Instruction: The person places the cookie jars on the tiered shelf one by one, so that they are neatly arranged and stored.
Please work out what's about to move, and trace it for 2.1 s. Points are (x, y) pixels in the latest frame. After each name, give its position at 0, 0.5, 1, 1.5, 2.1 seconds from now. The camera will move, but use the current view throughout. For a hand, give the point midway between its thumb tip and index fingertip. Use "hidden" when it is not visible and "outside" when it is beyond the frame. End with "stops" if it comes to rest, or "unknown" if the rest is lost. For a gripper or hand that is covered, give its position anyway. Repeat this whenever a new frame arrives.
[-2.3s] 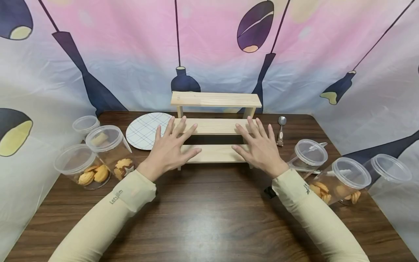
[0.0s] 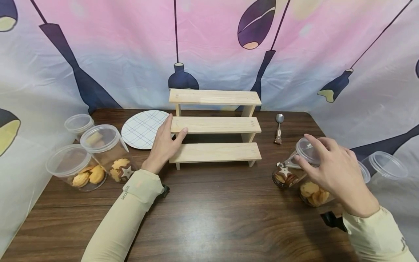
tall clear jar with star and chocolate cookies: (295, 164) (295, 165) (297, 158) (297, 128) (286, 87)
right hand: (297, 146) (296, 145) (297, 136) (301, 99) (287, 56)

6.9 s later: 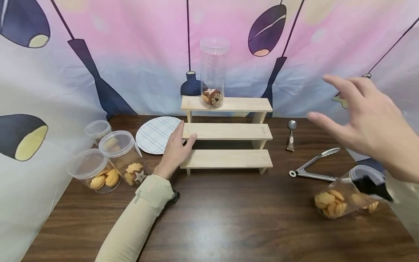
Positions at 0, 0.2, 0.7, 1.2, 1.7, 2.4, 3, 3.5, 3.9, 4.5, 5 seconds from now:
tall clear jar with golden swirl cookies: (347, 194) (347, 194) (347, 194) (347, 194) (349, 194) (349, 195) (349, 194) (344, 189) (343, 171) (336, 116) (316, 79)
right hand: (313, 95) (345, 114) (379, 151) (367, 165) (355, 170) (352, 174) (351, 174) (347, 171) (343, 149) (336, 89) (316, 49)

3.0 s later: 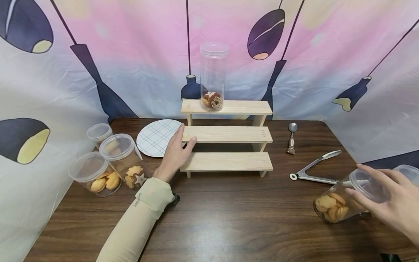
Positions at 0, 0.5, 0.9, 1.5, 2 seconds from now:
tall clear jar with golden swirl cookies: (349, 197) (344, 192) (343, 174) (334, 119) (314, 81)
right hand: (351, 176) (347, 174) (343, 151) (335, 91) (315, 52)

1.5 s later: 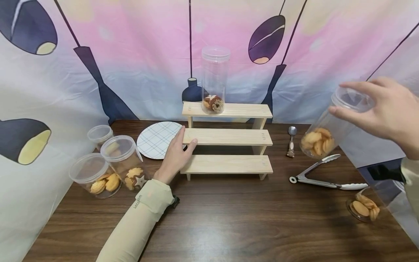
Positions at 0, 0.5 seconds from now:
tall clear jar with golden swirl cookies: (334, 122) (314, 85)
right hand: (334, 95) (314, 57)

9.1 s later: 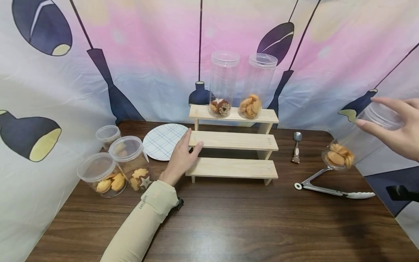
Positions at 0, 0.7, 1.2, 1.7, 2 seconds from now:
clear jar with round biscuits: (359, 138) (305, 116) (268, 111) (238, 110) (226, 114)
right hand: (369, 103) (304, 88) (262, 85) (227, 85) (214, 89)

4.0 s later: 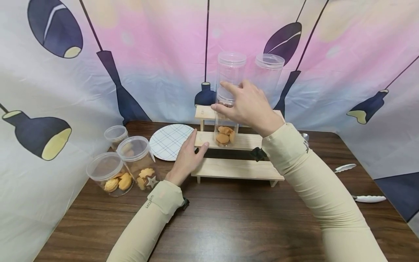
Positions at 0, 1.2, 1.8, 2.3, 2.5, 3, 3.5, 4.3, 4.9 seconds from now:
right hand: (211, 94) (280, 113) (281, 133) (276, 136) stops

